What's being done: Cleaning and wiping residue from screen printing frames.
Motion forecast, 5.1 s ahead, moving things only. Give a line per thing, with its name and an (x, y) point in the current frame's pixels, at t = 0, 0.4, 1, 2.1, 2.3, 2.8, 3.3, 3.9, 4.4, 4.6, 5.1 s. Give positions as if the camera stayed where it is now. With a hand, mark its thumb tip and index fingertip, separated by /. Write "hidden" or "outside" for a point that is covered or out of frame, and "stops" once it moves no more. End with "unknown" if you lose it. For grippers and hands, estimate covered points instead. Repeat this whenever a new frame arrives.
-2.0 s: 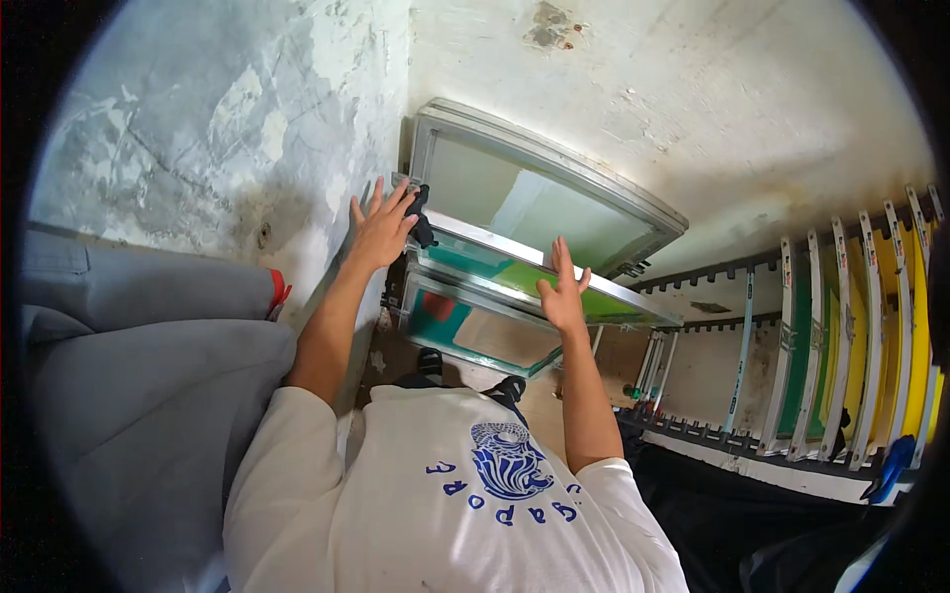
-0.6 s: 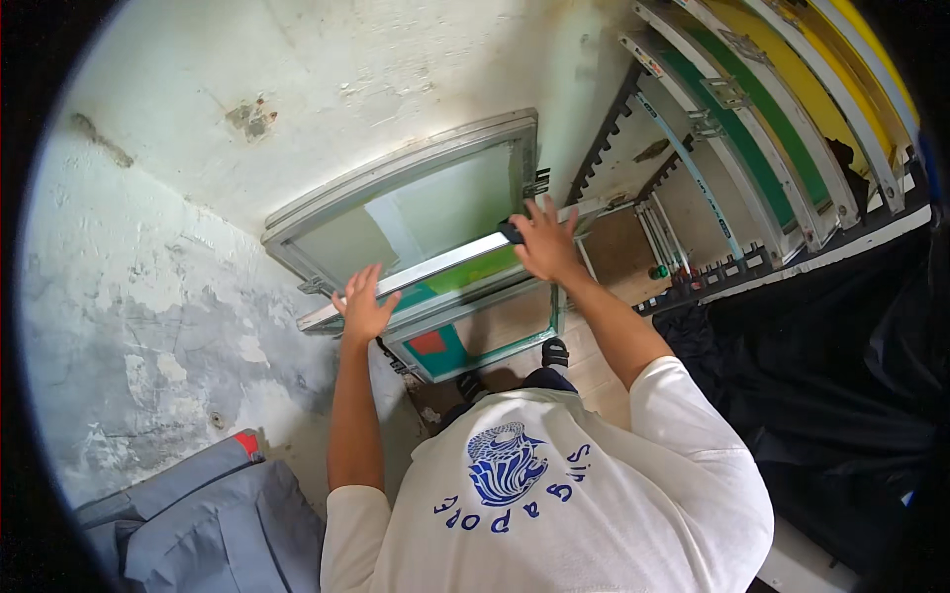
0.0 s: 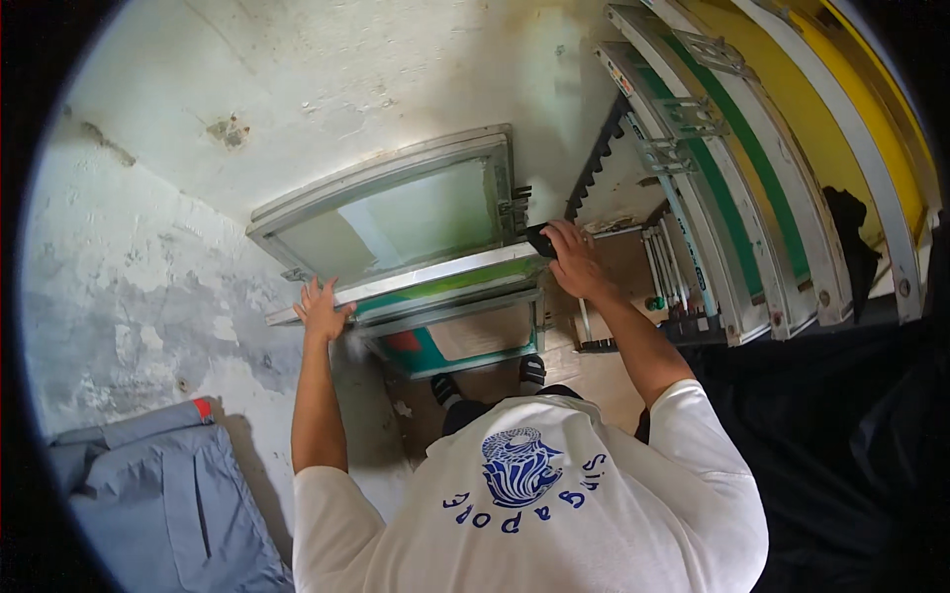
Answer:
black wiping cloth: (540, 240) (561, 245) (436, 284) (396, 285) (445, 282) (419, 271) (565, 226) (567, 239) (525, 252) (465, 269) (468, 271)
left hand: (353, 309)/(334, 279) (364, 313)/(340, 280) (436, 281)/(419, 256) (389, 274)/(387, 269) (435, 271)/(433, 261) (412, 281)/(389, 243) (381, 292)/(368, 273) (376, 294)/(365, 280) (398, 291)/(386, 278) (415, 289)/(403, 269) (453, 282)/(440, 244)
right hand: (553, 261)/(547, 231) (566, 264)/(567, 232) (451, 322)/(436, 261) (448, 303)/(444, 234) (439, 312)/(434, 242) (429, 294)/(424, 262) (576, 252)/(572, 217) (570, 260)/(572, 226) (531, 273)/(528, 239) (476, 282)/(469, 253) (477, 303)/(467, 264)

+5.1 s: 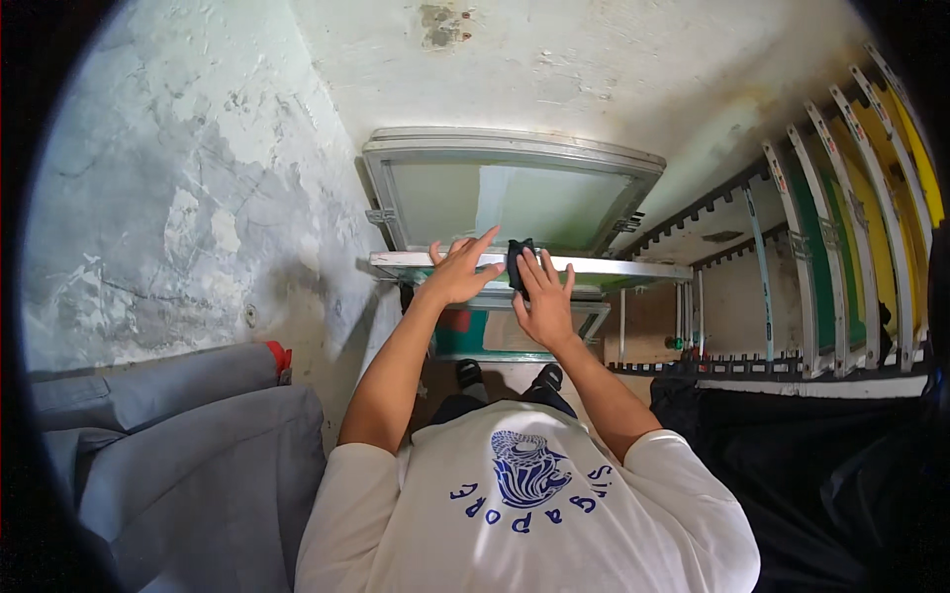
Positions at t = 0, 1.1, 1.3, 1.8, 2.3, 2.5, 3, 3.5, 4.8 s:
black wiping cloth: (518, 264) (387, 252) (386, 258) (509, 260) (484, 247) (553, 253) (599, 258) (542, 261) (400, 247)
left hand: (500, 270)/(495, 229) (389, 257)/(390, 235) (383, 265)/(383, 242) (498, 274)/(504, 231) (468, 275)/(438, 205) (457, 273)/(436, 209) (453, 274)/(440, 224) (477, 282)/(466, 226) (402, 259)/(394, 237)
right hand: (517, 297)/(520, 257) (540, 251)/(548, 236) (533, 261)/(542, 244) (512, 285)/(524, 235) (477, 271)/(474, 242) (551, 267)/(555, 240) (592, 266)/(599, 244) (530, 287)/(548, 242) (543, 246)/(540, 214)

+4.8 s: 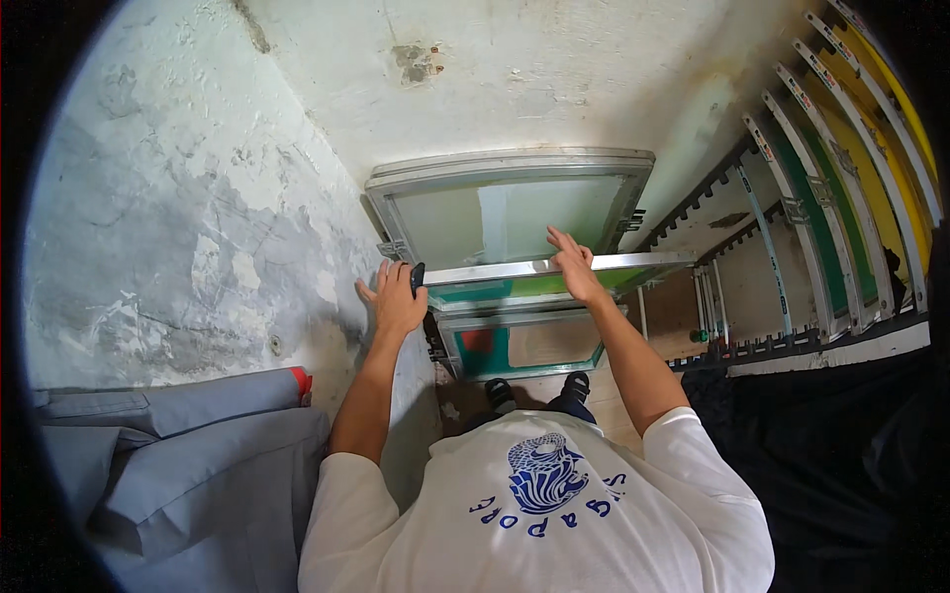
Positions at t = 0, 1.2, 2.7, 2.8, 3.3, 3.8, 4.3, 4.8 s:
black wiping cloth: (417, 277) (478, 274) (626, 270) (608, 269) (478, 282) (508, 282) (488, 278) (407, 284)
left hand: (421, 289)/(410, 268) (480, 294)/(456, 232) (434, 289)/(420, 259) (438, 288)/(428, 260) (473, 286)/(474, 259) (501, 279)/(502, 262) (488, 288)/(479, 261) (415, 291)/(402, 270)
right hand: (556, 259)/(549, 228) (483, 292)/(480, 254) (622, 283)/(628, 256) (607, 285)/(616, 256) (485, 312)/(485, 261) (523, 300)/(536, 242) (524, 291)/(540, 241) unknown

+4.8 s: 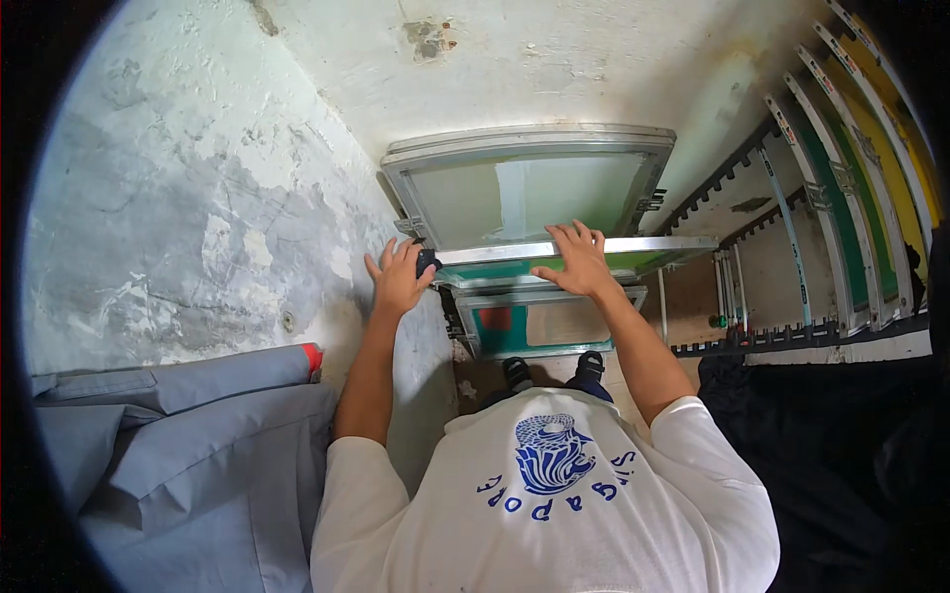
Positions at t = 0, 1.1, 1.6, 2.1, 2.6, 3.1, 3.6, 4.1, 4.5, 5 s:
black wiping cloth: (426, 262) (505, 257) (644, 248) (640, 252) (600, 255) (486, 266) (540, 262) (409, 256) (420, 251) (528, 239)
left hand: (434, 269)/(421, 248) (505, 278)/(480, 214) (477, 273)/(449, 231) (458, 274)/(437, 243) (471, 277)/(452, 245) (499, 277)/(488, 243) (535, 271)/(532, 244) (415, 267)/(407, 247) (419, 266)/(415, 239) (523, 282)/(533, 230)

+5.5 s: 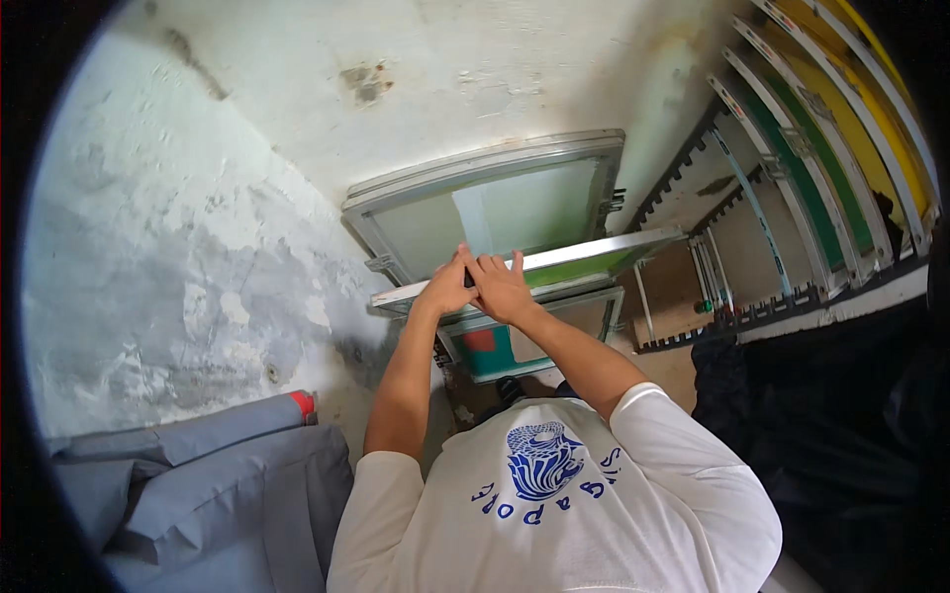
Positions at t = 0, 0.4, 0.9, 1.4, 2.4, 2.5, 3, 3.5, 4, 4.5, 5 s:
black wiping cloth: (469, 276) (505, 268) (608, 246) (616, 248) (491, 278) (494, 275) (501, 266) (494, 268) (546, 261) (569, 251) (464, 274)
left hand: (482, 293)/(472, 250) (467, 302)/(446, 257) (444, 290)/(423, 269) (445, 284)/(423, 276) (471, 270)/(464, 264) (465, 267)/(461, 267) unknown
right hand: (473, 299)/(464, 246) (517, 285)/(511, 258) (613, 260)/(610, 233) (617, 265)/(619, 236) (495, 298)/(488, 258) (496, 296)/(491, 256) (501, 284)/(495, 247) (491, 288)/(486, 251) (552, 278)/(547, 243) (568, 274)/(574, 231) (463, 295)/(467, 244)

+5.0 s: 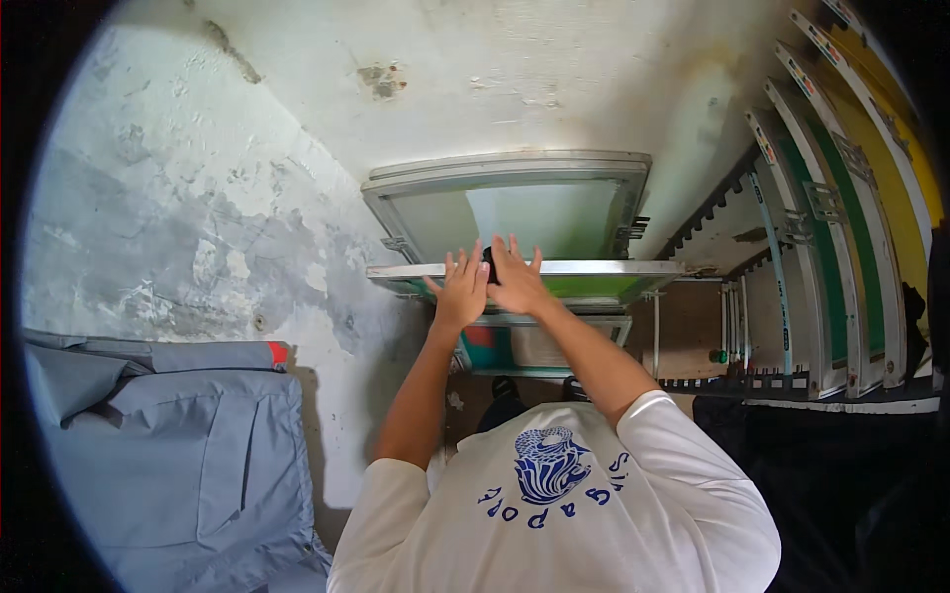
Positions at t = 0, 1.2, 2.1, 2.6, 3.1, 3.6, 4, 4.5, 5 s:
black wiping cloth: (490, 265) (504, 255) (527, 264) (659, 266) (625, 262) (540, 264) (487, 269) (526, 260) (495, 269)
left hand: (490, 273)/(479, 247) (505, 266)/(494, 251) (539, 281)/(509, 216) (479, 285)/(469, 245) (448, 285)/(440, 251) (456, 279)/(452, 257) (488, 277)/(483, 256) (515, 257)/(520, 242) (497, 259)/(486, 252)
right hand: (484, 286)/(499, 237) (571, 260)/(569, 226) (541, 280)/(533, 248) (651, 277)/(654, 251) (618, 272)/(626, 252) (532, 290)/(551, 262) (487, 299)/(490, 244) (519, 276)/(524, 224) (542, 280)/(538, 230)

